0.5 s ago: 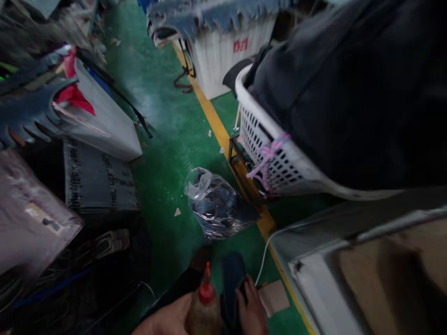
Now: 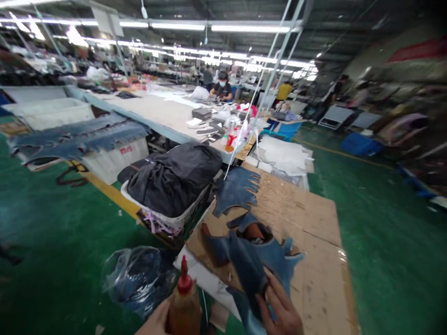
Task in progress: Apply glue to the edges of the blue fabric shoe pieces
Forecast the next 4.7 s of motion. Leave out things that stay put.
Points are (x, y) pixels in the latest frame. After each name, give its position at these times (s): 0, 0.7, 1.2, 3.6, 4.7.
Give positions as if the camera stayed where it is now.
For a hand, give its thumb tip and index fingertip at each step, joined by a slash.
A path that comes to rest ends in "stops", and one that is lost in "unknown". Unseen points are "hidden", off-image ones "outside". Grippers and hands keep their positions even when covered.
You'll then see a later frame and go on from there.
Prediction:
glue squeeze bottle with red nozzle: (192, 322) (288, 286) outside outside outside
bunch of blue fabric shoe pieces: (257, 262) (254, 249) (275, 250) stops
blue fabric shoe piece: hidden hidden hidden outside (339, 333)
right hand: (255, 299)/(256, 285) (293, 287)/(284, 275) outside outside outside

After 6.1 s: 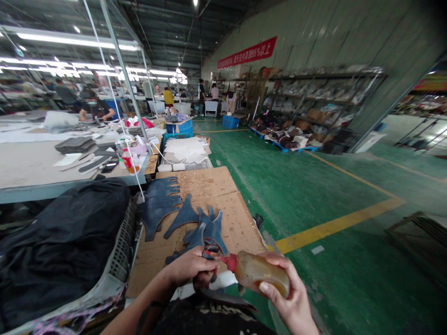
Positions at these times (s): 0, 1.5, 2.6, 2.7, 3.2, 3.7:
glue squeeze bottle with red nozzle: (258, 273) (254, 261) (259, 264) (259, 255) (253, 270) (255, 261)
blue fabric shoe piece: (208, 262) (214, 268) (195, 237) (195, 239) (195, 240) (198, 243)
left hand: (222, 263)/(215, 277) (225, 258)/(216, 269) (195, 247)/(200, 249) (194, 247)/(199, 250) (196, 248)/(199, 249) (198, 249)/(200, 252)
right hand: (260, 279)/(265, 262) (259, 269)/(265, 254) (263, 268)/(265, 250) (263, 259)/(266, 245) (259, 271)/(259, 253) (260, 266)/(262, 251)

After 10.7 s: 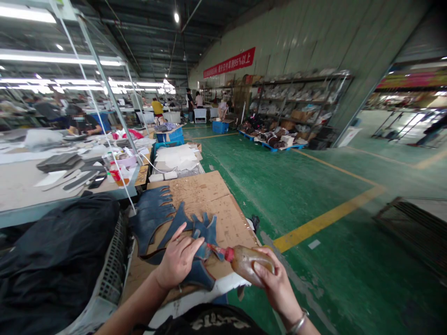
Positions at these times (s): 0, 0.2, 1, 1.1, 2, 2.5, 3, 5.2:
glue squeeze bottle with red nozzle: (249, 263) (250, 267) (256, 279) (255, 279) (221, 245) (185, 244) (162, 235) (215, 232)
blue fabric shoe piece: (193, 266) (195, 271) (200, 291) (199, 291) (189, 245) (148, 244) (146, 241) (147, 227)
blue fabric shoe piece: (178, 221) (178, 221) (178, 221) (178, 221) (178, 221) (178, 221) (178, 221) (186, 212)
left hand: (192, 247)/(205, 240) (193, 250)/(206, 244) (196, 253)/(206, 245) (201, 249)/(208, 244) (182, 253)/(194, 253) (155, 245)/(159, 244) (147, 241)/(143, 239) (189, 202)/(191, 207)
right hand: (257, 265)/(256, 253) (257, 269)/(254, 256) (262, 281)/(257, 264) (259, 280)/(254, 260) (223, 235)/(214, 226) (187, 236)/(187, 234) (160, 229)/(168, 227) (218, 228)/(214, 229)

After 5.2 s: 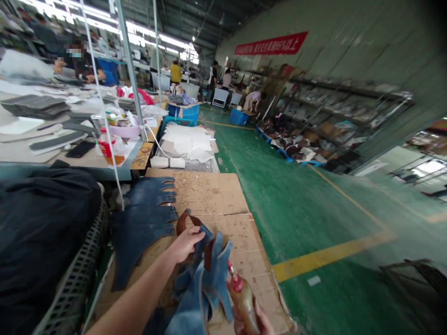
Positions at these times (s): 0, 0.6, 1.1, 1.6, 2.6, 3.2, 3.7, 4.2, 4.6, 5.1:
glue squeeze bottle with red nozzle: (242, 300) outside outside hidden hidden outside outside outside hidden hidden
blue fabric shoe piece: (198, 244) outside outside outside outside outside hidden hidden hidden hidden
left hand: (208, 232)/(208, 238) (311, 315)/(313, 324) outside/(322, 318) outside/(341, 306) outside/(281, 316) outside unknown
right hand: (253, 300)/(239, 289) outside unknown

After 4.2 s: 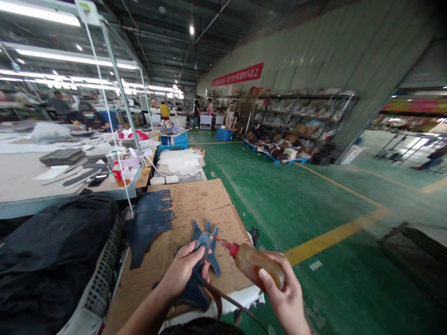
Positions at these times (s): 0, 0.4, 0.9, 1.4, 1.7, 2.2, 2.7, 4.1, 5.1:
glue squeeze bottle with red nozzle: (256, 265) (255, 265) (249, 270) (248, 274) (253, 276) (255, 273) (266, 272) (246, 304) (256, 276)
blue fabric shoe piece: (196, 279) (195, 280) (193, 282) (190, 286) (191, 287) (193, 290) (192, 289) (183, 290) (190, 283)
left hand: (207, 245)/(210, 253) (207, 246)/(211, 254) (207, 248)/(210, 256) (201, 247)/(206, 255) (202, 249)/(205, 258) (208, 254)/(211, 263) (193, 262)/(206, 256) (186, 264)/(200, 260) (194, 248)/(196, 262)
right hand: (262, 270)/(263, 260) (259, 270)/(260, 260) (253, 274)/(254, 262) (254, 277)/(255, 267) (258, 281)/(258, 269) (259, 277)/(259, 265) (278, 272)/(272, 260) (261, 295)/(251, 283) (265, 276)/(261, 265)

